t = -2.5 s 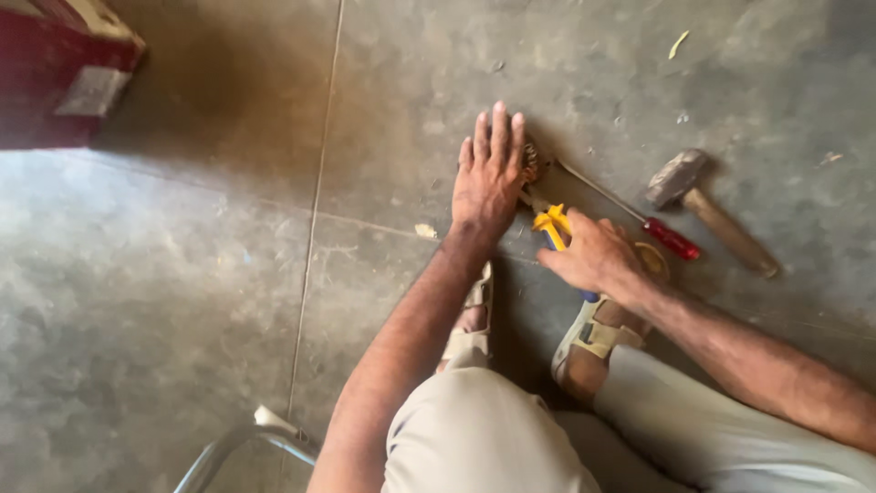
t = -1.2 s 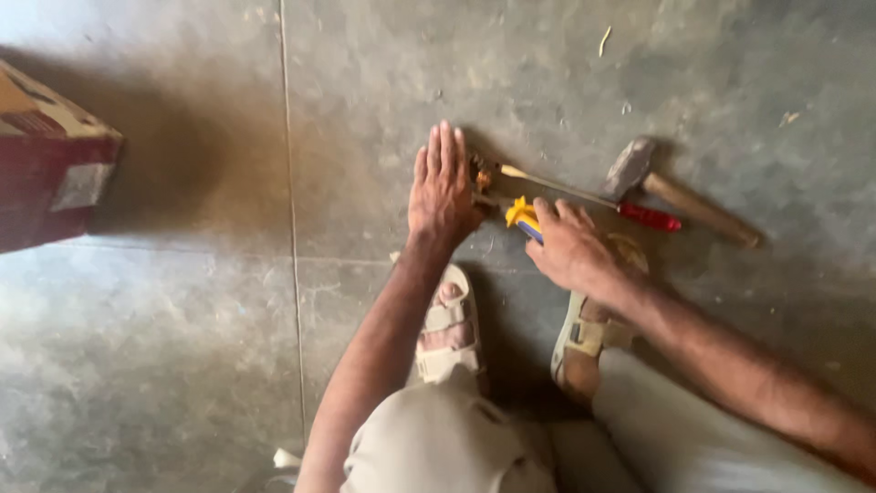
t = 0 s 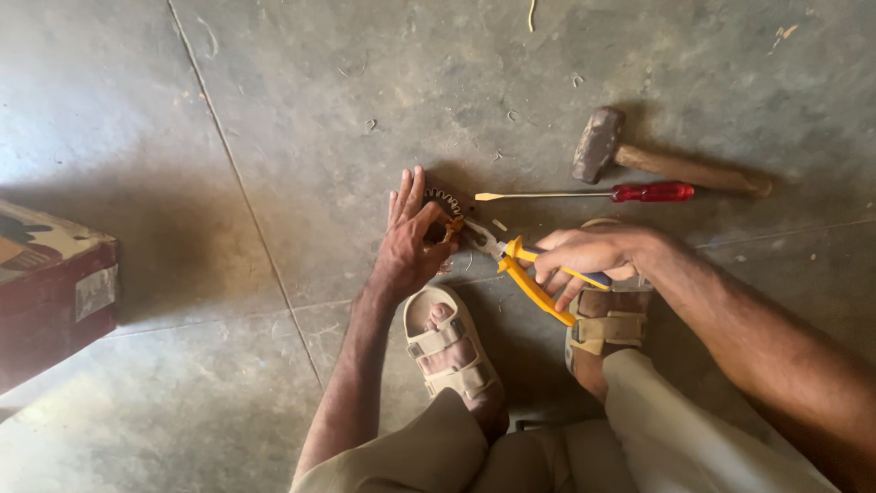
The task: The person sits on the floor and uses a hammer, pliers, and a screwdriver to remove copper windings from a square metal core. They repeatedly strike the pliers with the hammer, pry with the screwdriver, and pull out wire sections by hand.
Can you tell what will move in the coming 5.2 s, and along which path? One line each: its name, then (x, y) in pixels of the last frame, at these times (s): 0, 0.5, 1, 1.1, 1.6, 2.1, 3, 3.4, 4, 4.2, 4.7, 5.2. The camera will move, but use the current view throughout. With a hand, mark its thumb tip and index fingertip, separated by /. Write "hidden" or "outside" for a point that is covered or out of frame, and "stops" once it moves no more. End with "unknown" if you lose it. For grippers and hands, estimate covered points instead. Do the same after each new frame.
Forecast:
yellow-handled pliers: (512, 255) (493, 252) (488, 233) (487, 220) (484, 213) (503, 230) (510, 238) (494, 243) (500, 248) (500, 242) (507, 254) (506, 263)
square metal core with copper windings: (441, 214) (446, 221) (441, 210) (437, 209) (430, 208) (433, 206) (438, 224) (435, 237) (440, 244) (442, 243) (452, 250) (449, 247)
left hand: (452, 249)/(442, 223) (462, 271)/(432, 181) (470, 247)/(412, 173) (467, 243)/(404, 174) (463, 249)/(398, 171) (445, 245)/(400, 172) (451, 267)/(412, 198) (454, 273)/(418, 215) (468, 281)/(447, 242) (469, 280)/(450, 238) (463, 291)/(450, 239) (458, 291)/(450, 243)
right hand: (540, 273)/(527, 270) (517, 275)/(498, 282) (498, 254)/(510, 234) (508, 244)/(517, 216) (513, 234)/(516, 203) (540, 260)/(538, 256) (538, 272)/(525, 239) (521, 274)/(514, 247) (530, 280)/(518, 247) (528, 271)/(537, 227) (528, 283)/(537, 242) (526, 292)/(526, 249)

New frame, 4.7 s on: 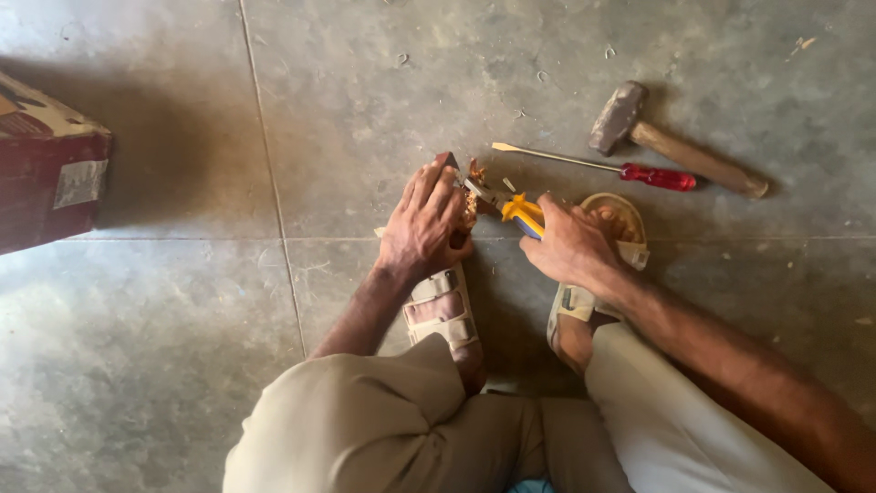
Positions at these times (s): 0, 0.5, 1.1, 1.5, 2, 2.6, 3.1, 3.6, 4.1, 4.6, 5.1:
yellow-handled pliers: (515, 208) (511, 218) (583, 189) (590, 191) (589, 195) (517, 255) (493, 272) (495, 260) (510, 242) (520, 258) (489, 227)
square metal core with copper windings: (460, 199) (459, 193) (455, 163) (450, 144) (436, 138) stops
thin metal nail: hidden hidden (555, 227) (555, 227) (555, 227) hidden hidden hidden (565, 204) (583, 226) (537, 175)
left hand: (464, 242)/(460, 186) (459, 240)/(462, 187) (482, 127)/(423, 131) (456, 141)/(425, 121) (463, 171)/(451, 159) (501, 234)/(496, 223) (497, 231)/(483, 228) (508, 287)/(480, 264) (512, 271)/(494, 243) (496, 274)/(513, 271) (478, 268)/(475, 238)
right hand: (528, 243)/(542, 207) (525, 252)/(530, 213) (590, 230)/(587, 207) (597, 229)/(585, 197) (592, 234)/(584, 221) (523, 297)/(527, 270) (545, 222)/(561, 218) (545, 216)/(555, 214) (576, 177)/(577, 178) (604, 228)/(617, 223) (547, 195)/(541, 167)

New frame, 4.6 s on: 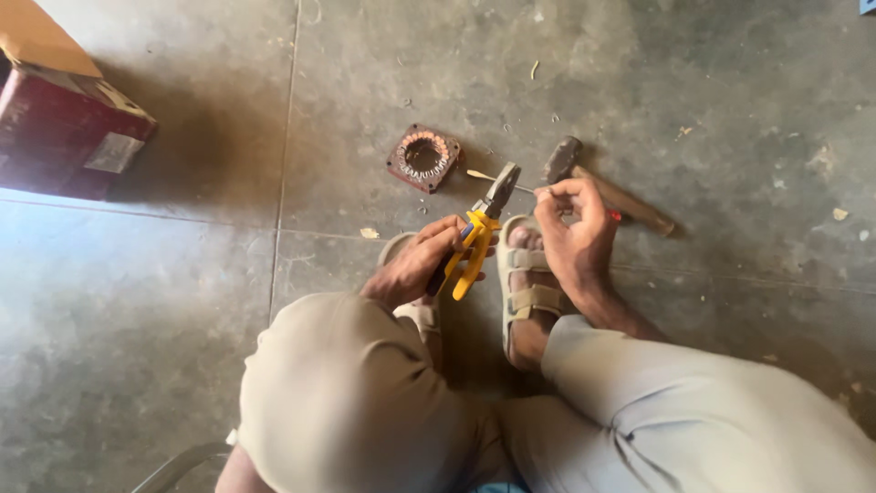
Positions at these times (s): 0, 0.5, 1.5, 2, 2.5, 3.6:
yellow-handled pliers: (482, 223) (459, 208) (455, 205) (394, 160) (415, 181) (418, 190)
wooden-handled hammer: (602, 188) (602, 188) (602, 188) (602, 188) (602, 188) (548, 179)
thin metal nail: (528, 190) (498, 172) (503, 172) hidden hidden hidden
left hand: (461, 236)/(476, 239) (447, 241)/(447, 220) (446, 236)/(441, 214) (394, 194)/(380, 162) (412, 214)/(397, 188) (404, 215)/(399, 182)
right hand: (543, 194)/(553, 192) (505, 189)/(502, 171) (505, 183)/(515, 178) (573, 200)/(585, 190) (608, 211)/(615, 195) (542, 192)/(552, 209)

